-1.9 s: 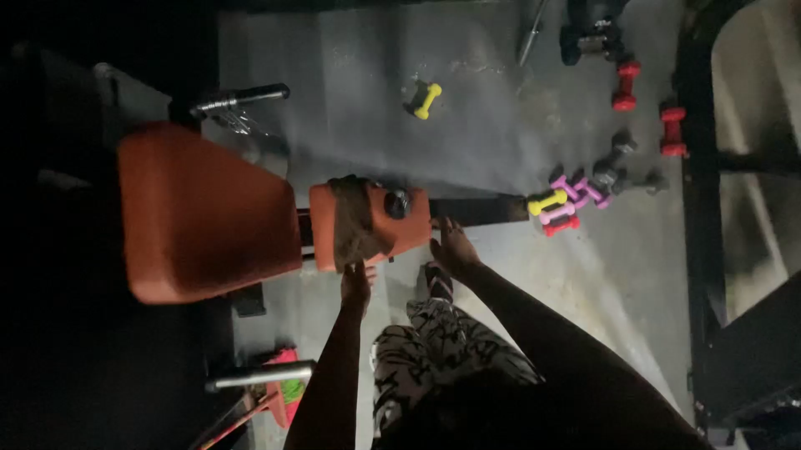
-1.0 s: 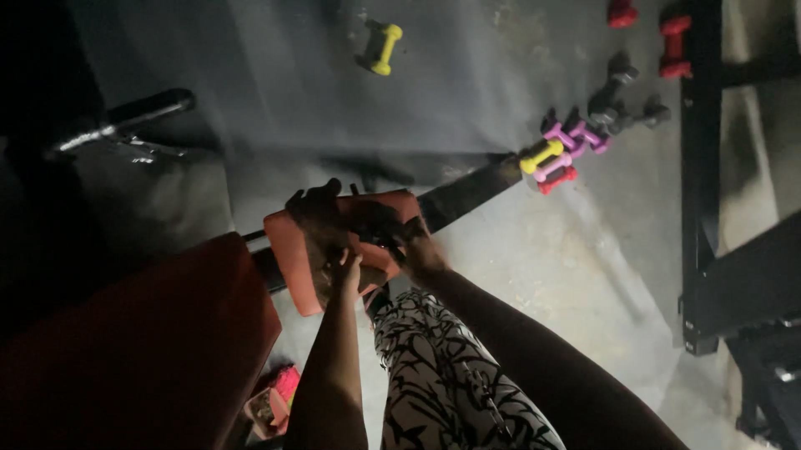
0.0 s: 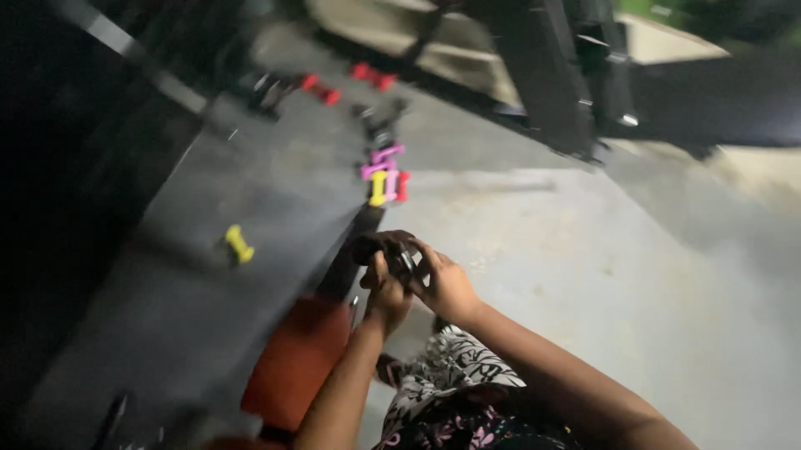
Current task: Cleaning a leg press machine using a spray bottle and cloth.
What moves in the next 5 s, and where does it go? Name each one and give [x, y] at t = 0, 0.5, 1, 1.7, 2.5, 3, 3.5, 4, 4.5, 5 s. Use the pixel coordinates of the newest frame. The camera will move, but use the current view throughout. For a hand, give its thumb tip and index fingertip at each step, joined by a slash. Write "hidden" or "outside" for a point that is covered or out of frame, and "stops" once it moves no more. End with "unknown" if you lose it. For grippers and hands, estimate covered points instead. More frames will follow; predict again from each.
black spray bottle: [403, 264] [597, 280] [736, 373] [738, 356] [692, 182] [678, 172] [694, 171] [593, 151] [531, 152] [488, 77]
brown cloth: [376, 250] [588, 254] [770, 369] [788, 369] [695, 212] [731, 161] [715, 115] [713, 72] [609, 50] [568, 54]
left hand: [414, 290]/[411, 263] [597, 296]/[601, 278] [731, 382]/[737, 372] [758, 366]/[758, 354] [726, 173]/[704, 176] [668, 143]/[683, 103] [670, 143]/[682, 64] [593, 134]/[613, 102] [503, 106]/[525, 119] [491, 52]/[521, 43]
right hand: [411, 283]/[412, 251] outside outside unknown

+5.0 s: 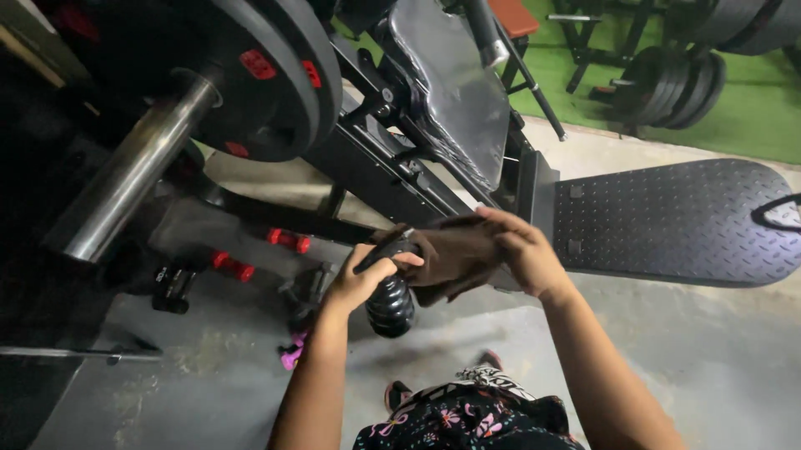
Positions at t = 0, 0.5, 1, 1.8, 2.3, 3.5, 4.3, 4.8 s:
black spray bottle: [389, 292] [397, 307] [430, 301] [456, 309] [385, 315] [361, 331] [287, 369] [288, 329]
brown cloth: [453, 255] [469, 276] [482, 265] [489, 276] [457, 269] [383, 259] [358, 279] [313, 376]
left hand: [390, 267]/[413, 254] [401, 281]/[421, 277] [437, 279]/[445, 262] [467, 265]/[468, 262] [387, 278]/[385, 270] [382, 300]/[379, 291] [273, 328]/[267, 297] [233, 309]/[216, 272]
right hand: [495, 240]/[480, 212] [505, 250]/[505, 236] [500, 240]/[499, 228] [490, 270]/[483, 261] [501, 234]/[502, 238] [391, 256]/[380, 237] [363, 252]/[341, 246] [321, 281]/[303, 296]

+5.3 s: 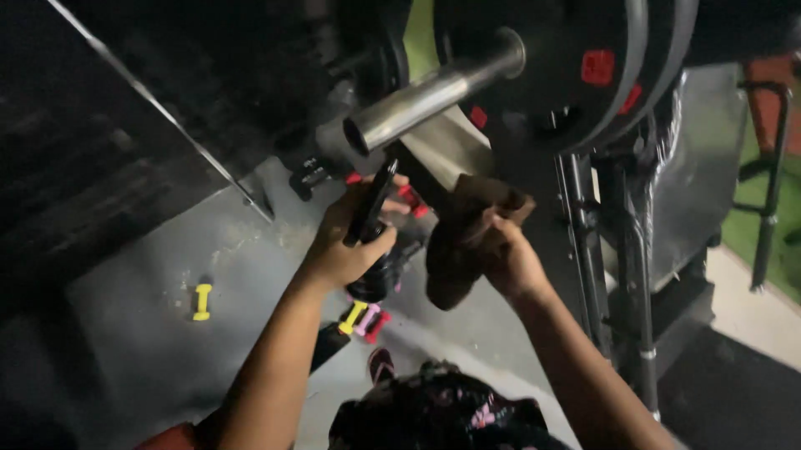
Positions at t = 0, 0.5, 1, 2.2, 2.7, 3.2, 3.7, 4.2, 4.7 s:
black spray bottle: [373, 250] [316, 276] [317, 237] [313, 167] [349, 154] [375, 165] [382, 156] [424, 139] [461, 159]
brown cloth: [467, 235] [437, 188] [438, 93] [472, 107] [476, 57] [436, 82] [470, 58] [578, 128] [606, 50]
left hand: [391, 230]/[399, 189] [342, 226]/[340, 187] [365, 178]/[362, 165] [361, 141]/[377, 121] [373, 137]/[397, 106] [393, 152]/[409, 116] [402, 132]/[416, 89] [461, 117]/[492, 86] [497, 124]/[521, 98]
right hand: [496, 221]/[483, 216] [468, 170]/[445, 154] [432, 129]/[449, 108] [414, 99]/[413, 80] [465, 64]/[480, 50] [424, 105]/[426, 79] [458, 67]/[476, 47] [617, 114]/[614, 117] [570, 85]/[596, 20]

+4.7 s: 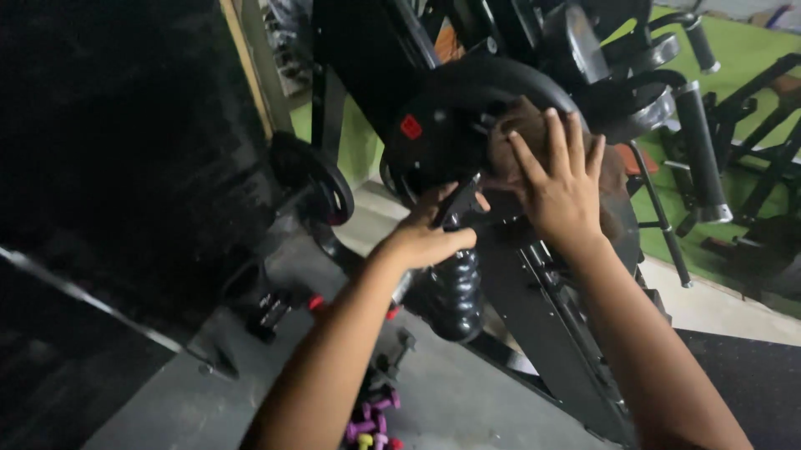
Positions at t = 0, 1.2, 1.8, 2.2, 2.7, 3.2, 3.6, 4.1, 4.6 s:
black spray bottle: [452, 278] [455, 279] [456, 280] [452, 282] [451, 288] [450, 285] [445, 286] [448, 285] [444, 294]
brown cloth: [532, 150] [544, 174] [527, 218] [527, 243] [530, 205] [584, 159] [564, 234] [519, 231] [490, 274]
left hand: [471, 236]/[481, 206] [470, 237]/[481, 207] [474, 247]/[482, 209] [470, 254]/[480, 218] [472, 262]/[479, 221] [476, 261]/[482, 220] [472, 263]/[479, 222] [474, 264]/[483, 221] [470, 272]/[479, 230]
right hand: [514, 181]/[514, 132] [483, 167]/[483, 141] [527, 235]/[511, 197] [495, 237]/[492, 206] [518, 211]/[509, 176] [558, 170]/[564, 144] [546, 232]/[590, 201] [496, 236]/[536, 197] [473, 269]/[501, 245]

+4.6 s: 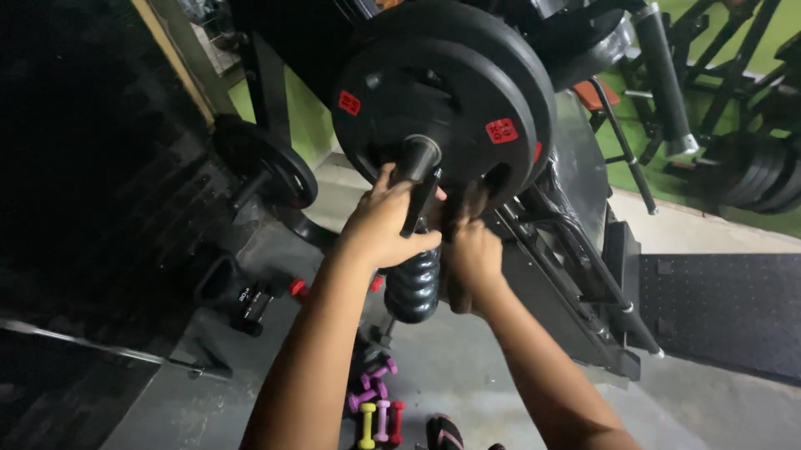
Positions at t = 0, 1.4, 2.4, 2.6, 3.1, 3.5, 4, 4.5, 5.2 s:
black spray bottle: [413, 265] [414, 278] [412, 276] [413, 275] [413, 262] [402, 276] [396, 274] [393, 272] [402, 273]
brown cloth: [466, 238] [501, 97] [489, 79] [480, 62] [507, 94] [516, 175] [469, 59] [468, 84] [507, 132]
black weight plate with red labels: [432, 131] [437, 139] [429, 132] [426, 133] [430, 126] [422, 137] [407, 130] [406, 131] [419, 136]
left hand: [436, 239]/[438, 195] [431, 249]/[432, 205] [426, 245]/[430, 202] [427, 244]/[430, 200] [433, 235]/[437, 190] [424, 243]/[430, 202] [421, 246]/[423, 201] [418, 244]/[421, 200] [425, 241]/[427, 200]
right hand: [448, 235]/[472, 206] [457, 101]/[450, 52] [424, 80]/[403, 47] [391, 63]/[372, 41] [487, 83]/[479, 44] [498, 181]/[516, 141] [383, 52]/[365, 21] [418, 71]/[406, 36] [472, 134]/[506, 88]

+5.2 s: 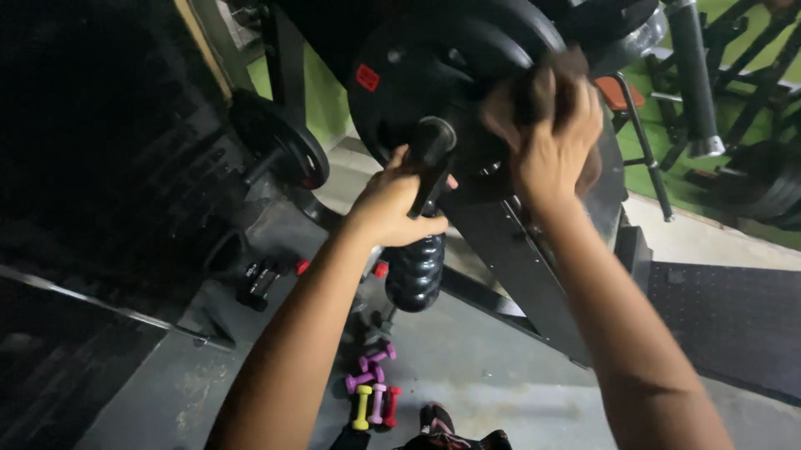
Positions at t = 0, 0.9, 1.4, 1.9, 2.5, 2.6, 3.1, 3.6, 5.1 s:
black spray bottle: [416, 255] [422, 257] [418, 259] [416, 259] [418, 265] [417, 265] [416, 266] [417, 262] [408, 275]
brown cloth: [541, 119] [524, 63] [546, 158] [509, 167] [502, 170] [511, 153] [516, 58] [548, 172] [491, 113]
left hand: [442, 225]/[449, 183] [444, 228]/[450, 181] [445, 235]/[455, 188] [444, 235]/[452, 191] [444, 238]/[453, 192] [444, 236]/[453, 191] [446, 240]/[454, 191] [446, 236]/[452, 187] [437, 241]/[443, 193]
right hand: [503, 118]/[547, 71] [442, 38]/[435, 8] [522, 175]/[529, 150] [494, 179]/[509, 147] [490, 180]/[483, 153] [496, 153]/[486, 122] [503, 62]/[511, 10] [521, 184]/[527, 153] [424, 106]/[410, 79]

